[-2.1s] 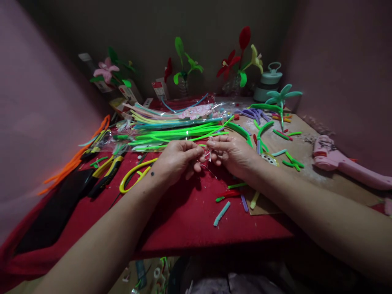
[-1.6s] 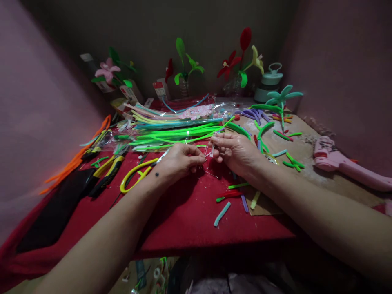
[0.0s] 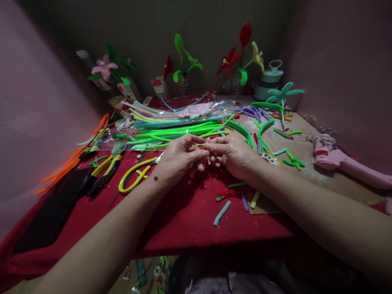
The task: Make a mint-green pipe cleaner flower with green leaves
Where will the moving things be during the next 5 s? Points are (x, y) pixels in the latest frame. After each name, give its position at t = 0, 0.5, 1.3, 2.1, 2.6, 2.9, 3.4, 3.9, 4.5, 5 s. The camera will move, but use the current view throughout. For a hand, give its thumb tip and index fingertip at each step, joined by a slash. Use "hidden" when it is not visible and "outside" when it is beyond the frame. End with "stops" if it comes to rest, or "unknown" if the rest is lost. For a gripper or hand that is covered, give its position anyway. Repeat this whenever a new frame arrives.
bunch of pink flower stamens: (208, 151) (207, 159) (213, 142) (214, 137) (209, 143) (211, 142) (215, 138) (211, 141) (207, 144) (207, 150)
left hand: (213, 152)/(207, 144) (208, 153)/(207, 149) (202, 156)/(202, 157) (207, 145)/(199, 149) (211, 147)/(205, 155) (210, 144)/(204, 149) (193, 165)/(189, 171) (209, 144)/(201, 156) (209, 148)/(204, 158) (208, 146)/(206, 141)
right hand: (203, 145)/(208, 150) (203, 158)/(206, 160) (209, 140)/(209, 142) (210, 135)/(211, 137) (206, 141)/(206, 142) (209, 138)/(210, 141) (211, 135)/(214, 137) (208, 138)/(209, 142) (205, 143)/(205, 144) (202, 145)/(204, 152)

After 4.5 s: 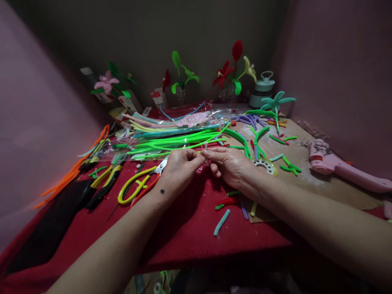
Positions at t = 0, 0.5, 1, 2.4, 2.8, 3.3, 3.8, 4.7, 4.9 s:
bunch of pink flower stamens: (205, 153) (205, 158) (202, 166) (205, 156) (214, 146) (214, 146) (208, 149) (207, 152) (213, 144)
left hand: (207, 157)/(203, 166) (205, 155)/(204, 150) (202, 156)/(201, 159) (200, 153)/(199, 151) (196, 165)/(198, 167) (197, 159)/(196, 164) (206, 153)/(203, 159) (210, 159)/(202, 164) (200, 157)/(197, 158)
right hand: (203, 152)/(203, 153) (200, 155)/(202, 161) (202, 164)/(201, 171) (204, 157)/(205, 159) (212, 146)/(213, 146) (212, 146)/(212, 147) (205, 151)/(208, 152) (202, 156)/(207, 156) (209, 146)/(212, 149)

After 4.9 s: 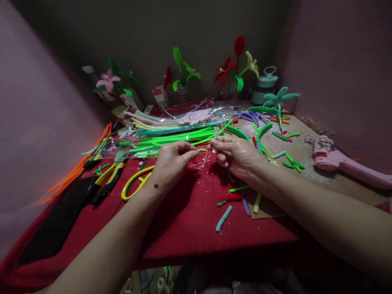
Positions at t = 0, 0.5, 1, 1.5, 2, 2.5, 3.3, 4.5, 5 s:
bunch of pink flower stamens: (214, 140) (217, 139) (216, 140) (214, 142) (214, 143) (211, 146) (205, 159) (282, 70) (277, 73)
short red pipe cleaner piece: (233, 198) (233, 198) (233, 198) (233, 198) (233, 198) (233, 198) (233, 198) (234, 196) (217, 187)
tiny green pipe cleaner scrap: (221, 203) (221, 203) (221, 203) (221, 203) (221, 203) (221, 203) (221, 203) hidden (209, 190)
single pink flower stamen: (204, 162) (209, 159) (200, 157) (164, 161) (131, 166) stops
left hand: (202, 154)/(199, 155) (201, 164)/(201, 169) (195, 162)/(193, 168) (162, 168)/(157, 174) (128, 174)/(125, 180) (124, 167)/(125, 172) (207, 152)/(202, 155) (224, 192)/(223, 197) (218, 180)/(216, 175)
right hand: (211, 143)/(214, 146) (212, 140)/(217, 143) (211, 142)/(217, 143) (211, 146)/(215, 146) (210, 147)/(214, 147) (207, 149)/(211, 150) (203, 160)/(204, 164) (266, 84)/(270, 85) (264, 88)/(270, 87)

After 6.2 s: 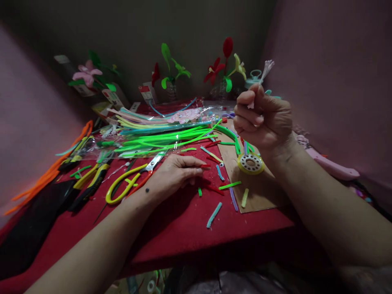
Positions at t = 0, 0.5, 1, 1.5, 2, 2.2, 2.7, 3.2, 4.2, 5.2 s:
bunch of pink flower stamens: (262, 80) (247, 92) (242, 96) (226, 112) (220, 117) (207, 131) (198, 145) (194, 147) (199, 151) (200, 157)
short green pipe cleaner piece: (230, 185) (230, 185) (230, 185) (235, 184) (213, 161) (202, 146) (202, 145) (201, 146) (202, 146) (202, 150)
left hand: (206, 171)/(207, 171) (211, 178)/(210, 182) (210, 187)/(209, 185) (227, 184)/(230, 188) (213, 168)/(212, 167) (201, 153)/(200, 152) (200, 151)/(199, 144) (198, 152)/(195, 149) (194, 150)/(201, 150) (191, 158)/(197, 162)
right hand: (251, 87)/(254, 90) (241, 94)/(239, 103) (233, 103)/(238, 105) (220, 116)/(225, 120) (215, 124)/(218, 125) (205, 136)/(207, 138) (198, 150)/(201, 154) (194, 156)/(198, 160) (198, 154)/(197, 155) (202, 156)/(199, 159)

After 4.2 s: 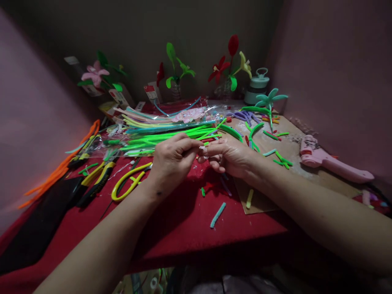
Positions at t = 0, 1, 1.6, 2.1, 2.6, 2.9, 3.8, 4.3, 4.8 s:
bunch of pink flower stamens: (203, 149) (204, 156) (203, 156) hidden hidden hidden (204, 155) (205, 159) (204, 158)
short green pipe cleaner piece: (206, 145) (206, 149) (206, 147) (206, 146) (206, 148) (205, 146) (203, 145) (202, 150) (198, 151)
left hand: (198, 149)/(205, 148) (196, 156)/(201, 161) (197, 154)/(204, 155) (197, 153)/(202, 155) (197, 154)/(202, 156) (196, 152)/(201, 154) (200, 153)/(203, 150) (201, 150)/(202, 149) (203, 146)/(195, 153)
right hand: (203, 153)/(201, 154) (206, 155)/(203, 158) (198, 161)/(197, 160) (201, 159)/(201, 158) (202, 159)/(206, 156) (201, 155)/(202, 156) (200, 153)/(204, 155) (202, 159)/(204, 165) (199, 156)/(203, 161)

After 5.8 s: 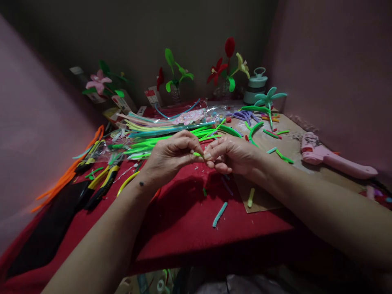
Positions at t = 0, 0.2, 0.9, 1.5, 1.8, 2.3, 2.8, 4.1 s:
left hand: (206, 159)/(204, 157) (205, 159)/(205, 160) (196, 155)/(197, 159) (198, 152)/(195, 155) (196, 153)/(195, 149) (200, 160)/(194, 166) (196, 146)/(194, 147) (200, 156)/(201, 152)
right hand: (208, 159)/(209, 159) (208, 164)/(210, 163) (204, 159)/(207, 164) (204, 156)/(203, 162) (203, 157)/(207, 158) (204, 163)/(205, 167) (207, 154)/(204, 160) (205, 156)/(208, 160)

